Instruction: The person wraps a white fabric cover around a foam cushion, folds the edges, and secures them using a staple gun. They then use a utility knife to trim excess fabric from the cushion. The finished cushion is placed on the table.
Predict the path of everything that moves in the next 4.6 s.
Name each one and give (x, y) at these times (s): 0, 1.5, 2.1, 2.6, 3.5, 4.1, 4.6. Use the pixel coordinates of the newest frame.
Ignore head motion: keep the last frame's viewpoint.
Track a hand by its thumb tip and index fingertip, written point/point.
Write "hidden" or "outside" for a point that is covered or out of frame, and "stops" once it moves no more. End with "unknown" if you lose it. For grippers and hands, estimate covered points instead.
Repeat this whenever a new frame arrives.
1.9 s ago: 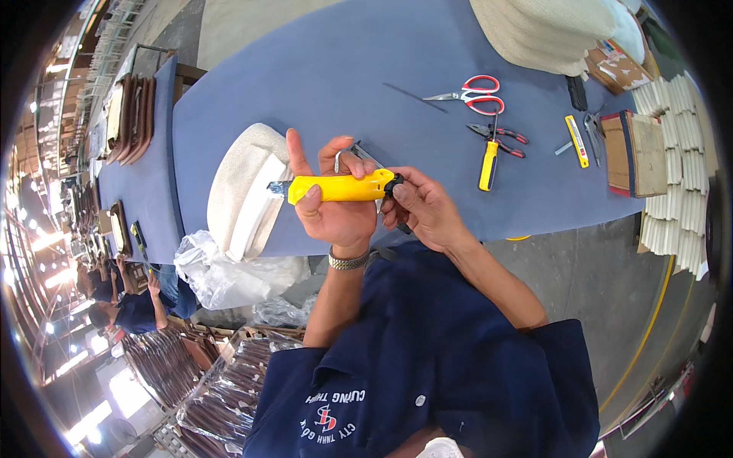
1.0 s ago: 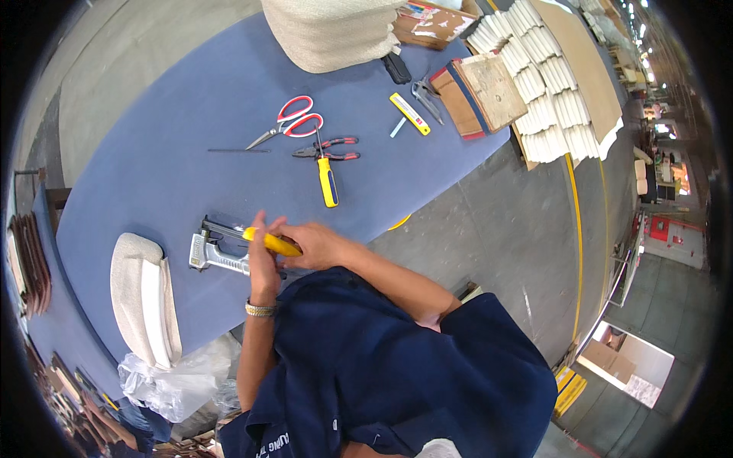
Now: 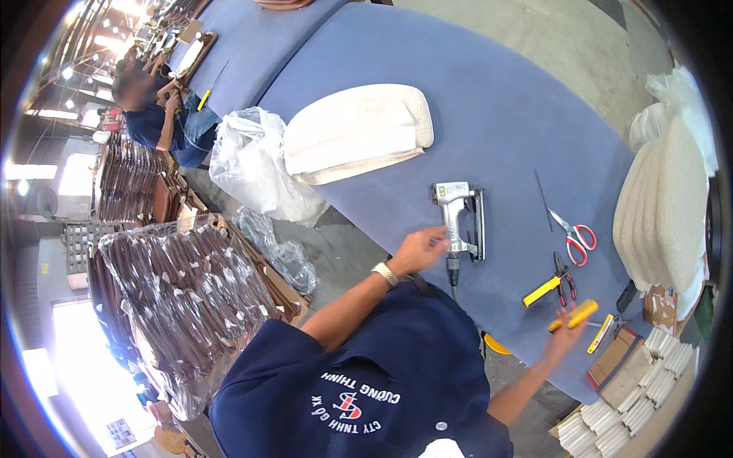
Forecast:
yellow utility knife: (574, 316) (474, 121) (459, 176) (383, 123) (356, 71) (326, 146) (329, 157)
foam cushion with cream fabric cover: (359, 133) (408, 143) (411, 154) (321, 148) (322, 116) (340, 126) (351, 128)
left hand: (446, 242)/(443, 228) (329, 147)/(337, 152) (448, 86)/(445, 84) (284, 85)/(287, 74) (310, 147)/(308, 147) (310, 154)/(313, 157) (309, 158)/(311, 161)
right hand: (569, 314)/(583, 306) (467, 112)/(479, 108) (447, 176)/(460, 176) (371, 135)/(384, 119) (350, 90)/(356, 61) (343, 148)/(319, 135) (348, 162)/(317, 156)

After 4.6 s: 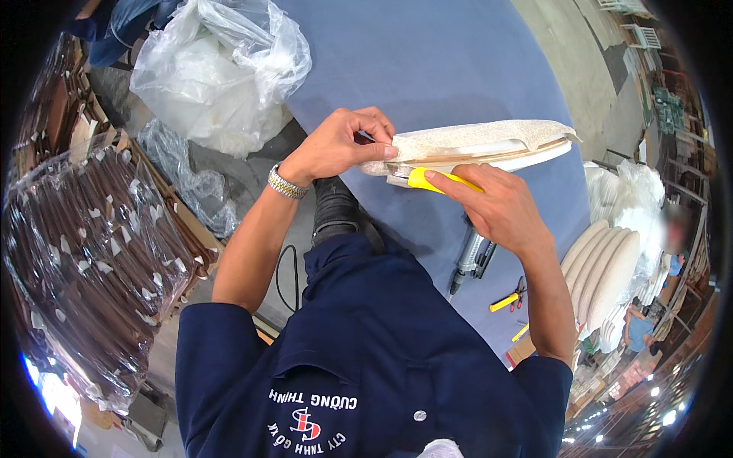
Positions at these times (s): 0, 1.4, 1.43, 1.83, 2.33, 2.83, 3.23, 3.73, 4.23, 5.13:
yellow utility knife: (441, 181) (439, 182) (439, 182) (446, 171) (405, 149) (418, 148) (474, 171) (451, 171) (448, 167) (458, 183)
left hand: (394, 155)/(389, 156) (396, 162)/(387, 162) (396, 162)/(387, 162) (393, 144)/(385, 148) (380, 147)/(381, 142) (389, 171)/(392, 146) (395, 149)/(393, 145) (395, 147)/(395, 144) (396, 152)/(395, 147) (423, 141)/(412, 146)
right hand: (464, 200)/(431, 175) (470, 202)/(439, 171) (470, 202)/(439, 171) (473, 187)/(442, 160) (402, 161)/(406, 141) (409, 160)/(415, 153) (466, 183)/(471, 156) (451, 184)/(455, 157) (451, 181)/(453, 153) (458, 197)/(457, 169)

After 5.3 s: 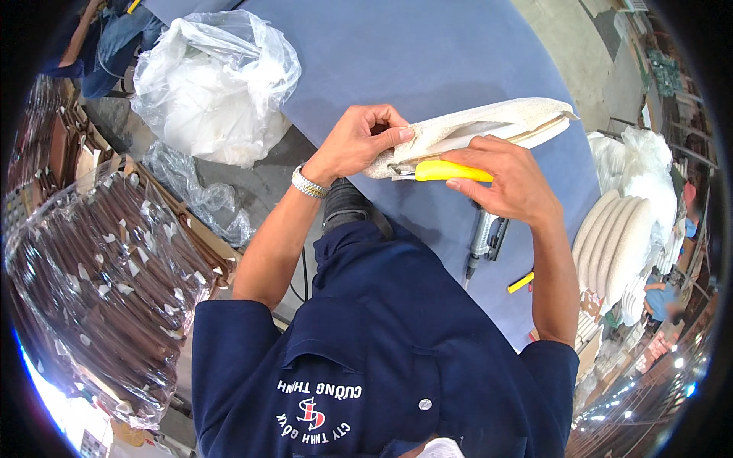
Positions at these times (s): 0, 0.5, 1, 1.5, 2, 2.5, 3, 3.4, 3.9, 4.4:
yellow utility knife: (449, 172) (447, 170) (442, 170) (442, 173) (454, 174) (490, 150) (499, 148) (564, 196) (539, 244) (546, 251)
foam cushion with cream fabric cover: (467, 133) (468, 134) (467, 135) (468, 136) (473, 135) (462, 160) (466, 152) (499, 129) (468, 97) (480, 109)
small cream fabric scrap: hidden hidden hidden hidden (402, 121) (370, 119) hidden hidden hidden hidden
left hand: (411, 134)/(405, 139) (409, 131)/(405, 136) (408, 133)/(405, 137) (408, 134)/(402, 138) (400, 121)/(396, 129) (365, 120)/(366, 122) (237, 57)/(219, 58) (443, 177)/(469, 113) (464, 118)/(453, 69) (459, 129)/(466, 77)
right hand: (454, 186)/(448, 156) (451, 187)/(447, 155) (447, 188)/(443, 159) (447, 190)/(443, 158) (453, 191)/(446, 158) (477, 155)/(484, 146) (484, 152)/(489, 146) (519, 144)/(524, 137) (518, 239)/(528, 239) (533, 144)/(531, 139)

